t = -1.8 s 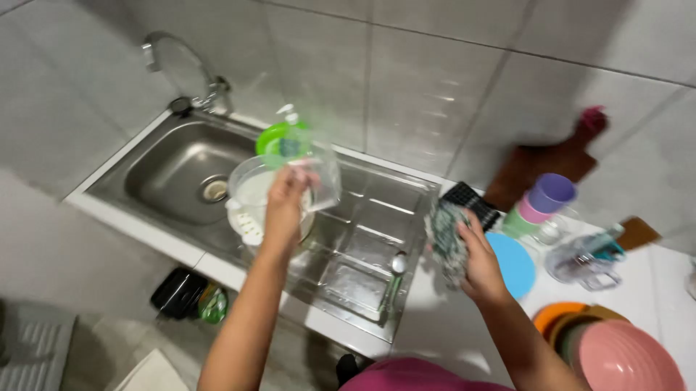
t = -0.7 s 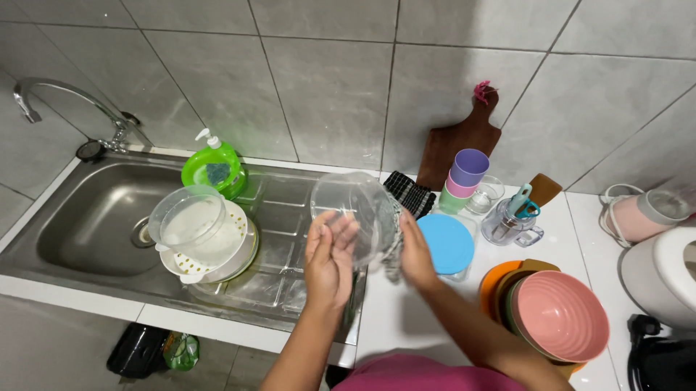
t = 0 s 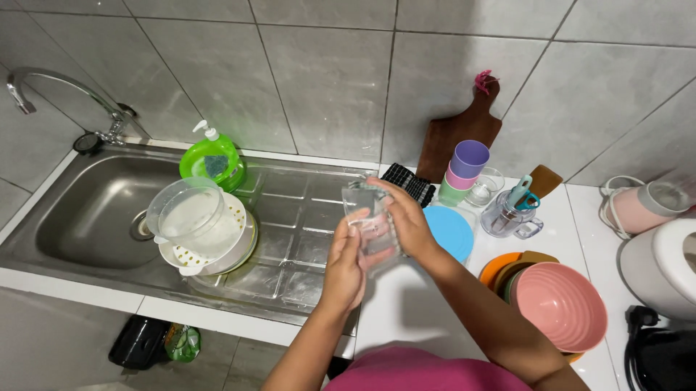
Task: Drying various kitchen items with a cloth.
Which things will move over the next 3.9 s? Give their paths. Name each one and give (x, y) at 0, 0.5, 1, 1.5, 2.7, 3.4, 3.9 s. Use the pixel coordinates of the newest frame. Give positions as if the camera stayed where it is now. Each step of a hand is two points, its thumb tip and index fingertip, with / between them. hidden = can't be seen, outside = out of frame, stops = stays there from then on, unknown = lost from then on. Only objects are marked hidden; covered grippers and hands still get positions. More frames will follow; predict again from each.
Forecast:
green checkered cloth: (381, 206) (409, 242) (372, 262) (390, 212) (398, 225) (368, 232) (357, 272)
shallow clear plastic container: (370, 220) (367, 248) (365, 243) (364, 243) (368, 244) (371, 249) (366, 246)
left hand: (353, 227)/(367, 211) (321, 233)/(343, 228) (329, 227)/(338, 221) (340, 249)/(332, 220) (345, 261)/(333, 217) (350, 265)/(343, 221) (339, 257)/(334, 216)
right hand: (388, 200)/(373, 183) (397, 205)/(383, 214) (362, 274)/(376, 259) (388, 216)/(387, 196) (395, 225)/(405, 205) (375, 244)/(366, 222) (357, 285)/(348, 270)

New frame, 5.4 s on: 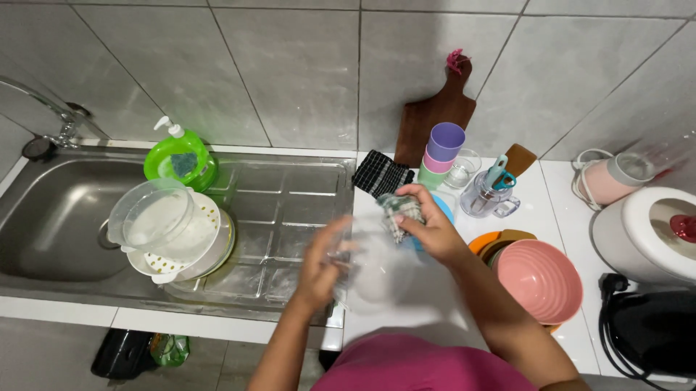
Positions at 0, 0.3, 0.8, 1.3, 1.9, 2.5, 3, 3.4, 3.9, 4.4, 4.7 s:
green checkered cloth: (400, 214) (371, 244) (409, 255) (489, 276) (477, 284) (395, 260) (365, 255) (357, 247) (346, 241) (255, 207) (311, 186)
shallow clear plastic container: (375, 258) (378, 279) (366, 239) (426, 206) stops
tall translucent plastic container: (155, 219) (155, 219) (155, 219) (155, 219) (155, 219) (155, 219) (136, 215) (165, 196) (176, 201) (274, 200) (305, 223)
left hand: (335, 269)/(349, 221) (358, 270)/(354, 220) (337, 237)/(330, 211) (395, 209)/(391, 188) (402, 206)/(383, 194) (220, 224)/(189, 205) (145, 225)/(145, 227) (108, 224)/(119, 221) (138, 229)/(149, 213) (269, 236)/(274, 224) (303, 251)/(314, 239)
right hand: (396, 218)/(396, 194) (381, 258)/(367, 241) (410, 253)/(412, 237) (496, 277)/(500, 260) (483, 285)/(485, 265) (398, 256)/(395, 240) (366, 249)/(363, 236) (359, 242)/(355, 229) (349, 233)/(346, 222) (269, 237)/(256, 206) (308, 181)/(312, 181)

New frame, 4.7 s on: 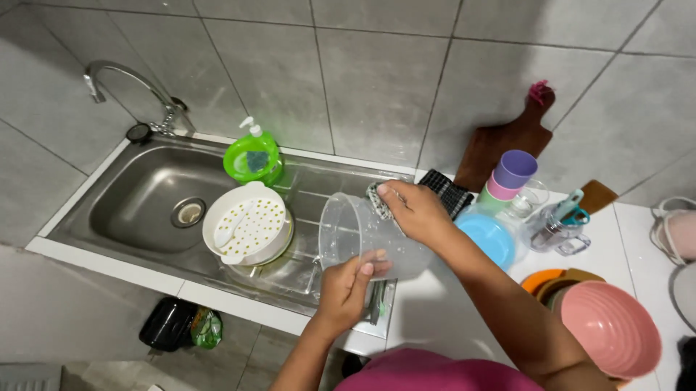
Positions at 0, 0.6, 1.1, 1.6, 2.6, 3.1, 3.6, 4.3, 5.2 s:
green checkered cloth: (381, 202) (411, 212) (403, 252) (414, 202) (407, 244) (443, 214) (439, 213) (435, 235) (450, 234)
tall translucent plastic container: (373, 237) (405, 255) (385, 202) (387, 214) (396, 217) (393, 238) (386, 242) (392, 241) (383, 239)
left hand: (369, 263)/(380, 254) (380, 280)/(393, 271) (373, 252)/(382, 234) (389, 249)/(389, 232) (343, 231)/(357, 221) (338, 240)/(347, 235) (327, 241)/(342, 234) (422, 279)/(423, 267) (334, 238)/(377, 231)
right hand: (380, 197)/(381, 197) (412, 210)/(402, 214) (416, 224)/(397, 224) (412, 220)/(421, 190) (391, 270)/(397, 243) (452, 204)/(439, 191) (438, 216)/(433, 190) (436, 222)/(416, 206) (429, 234)/(446, 234)

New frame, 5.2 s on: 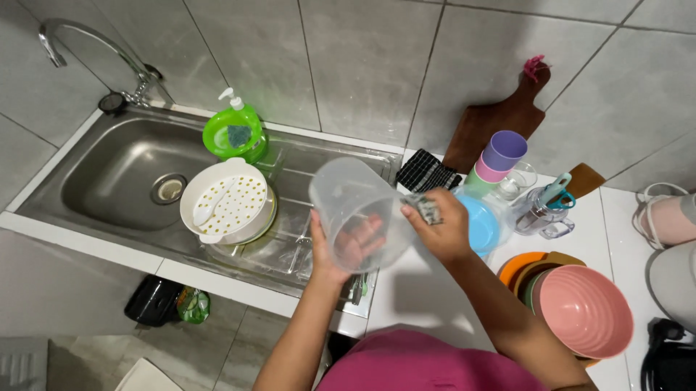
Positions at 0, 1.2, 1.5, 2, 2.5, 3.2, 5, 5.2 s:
green checkered cloth: (426, 210) (376, 220) (379, 217) (379, 215) (393, 222) (375, 235) (381, 225) (403, 217)
tall translucent plastic container: (360, 214) (371, 197) (365, 196) (391, 211) (409, 222) (377, 202) (424, 220) (409, 216)
left hand: (311, 213)/(356, 206) (333, 221)/(358, 184) (333, 211)/(322, 175) (354, 229)/(348, 186) (372, 244)/(362, 181) (340, 212)/(368, 200) (392, 242)/(379, 202) (383, 239)/(373, 192)
right hand: (405, 210)/(423, 210) (416, 198)/(373, 193) (432, 191)/(382, 190) (418, 189)/(370, 200) (428, 192)/(382, 191) (415, 211)/(372, 208) (407, 235)/(382, 205) (425, 221)/(397, 215)

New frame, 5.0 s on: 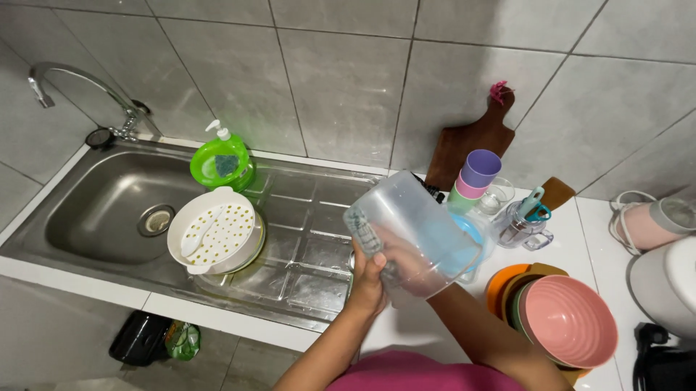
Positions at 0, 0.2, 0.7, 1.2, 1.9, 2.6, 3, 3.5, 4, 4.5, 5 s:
green checkered cloth: (370, 241) (391, 232) (389, 259) (386, 242) (396, 246) (364, 256) (396, 227) (368, 242) (386, 269) (423, 218) (386, 197)
tall translucent plastic container: (411, 235) (396, 231) (364, 216) (377, 205) (387, 234) (397, 236) (403, 244) (410, 243) (381, 231) (356, 227) (367, 238)
left hand: (381, 258)/(368, 220) (370, 254)/(360, 210) (343, 238)/(330, 204) (345, 235)/(348, 206) (352, 254)/(386, 222) (353, 262)/(383, 248) (360, 263)/(383, 228) (370, 261)/(374, 225) (348, 255)/(367, 217) (347, 248)/(311, 209) (369, 258)/(323, 214)
right hand: (395, 250)/(370, 222) (412, 235)/(385, 231) (420, 258)/(389, 252) (387, 259)/(380, 238) (503, 262)/(395, 217) (408, 255)/(366, 226) (416, 217)/(385, 199) (387, 255)/(369, 226) (408, 256)/(382, 249) (446, 221)/(428, 197) (391, 228)/(379, 190)

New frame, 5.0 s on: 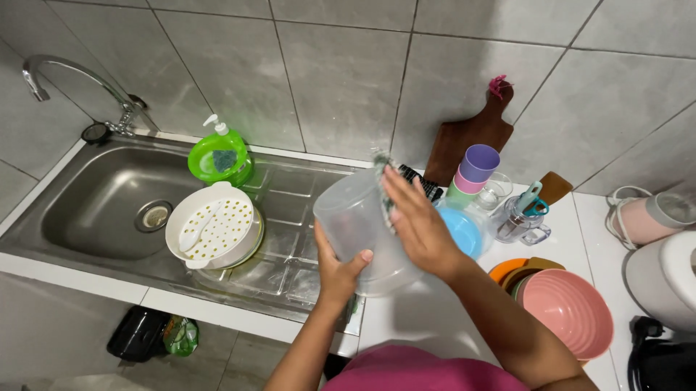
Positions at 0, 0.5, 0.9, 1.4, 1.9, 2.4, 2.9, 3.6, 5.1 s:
green checkered cloth: (386, 190) (405, 201) (408, 196) (411, 219) (399, 274) (438, 258) (460, 272) (593, 308) hidden
shallow clear plastic container: (459, 230) (459, 230) (459, 230) (459, 230) (459, 230) (459, 230) (463, 227) (576, 245) (577, 302)
tall translucent plastic container: (368, 231) (356, 222) (364, 225) (347, 222) (364, 219) (388, 254) (376, 262) (421, 276) (402, 272)
left hand: (370, 252)/(323, 209) (345, 239)/(316, 207) (317, 227)/(359, 221) (311, 238)/(342, 216) (335, 238)/(347, 219) (378, 273)/(362, 233) (348, 269)/(347, 242) (394, 275)/(396, 250) (376, 273)/(374, 247)
right hand: (391, 222)/(379, 183) (405, 213)/(400, 189) (405, 210)/(403, 181) (401, 217)/(404, 202) (394, 246)/(389, 235) (429, 253)/(433, 253) (448, 268)/(459, 244) (576, 296)/(583, 287) (482, 239)/(492, 240)

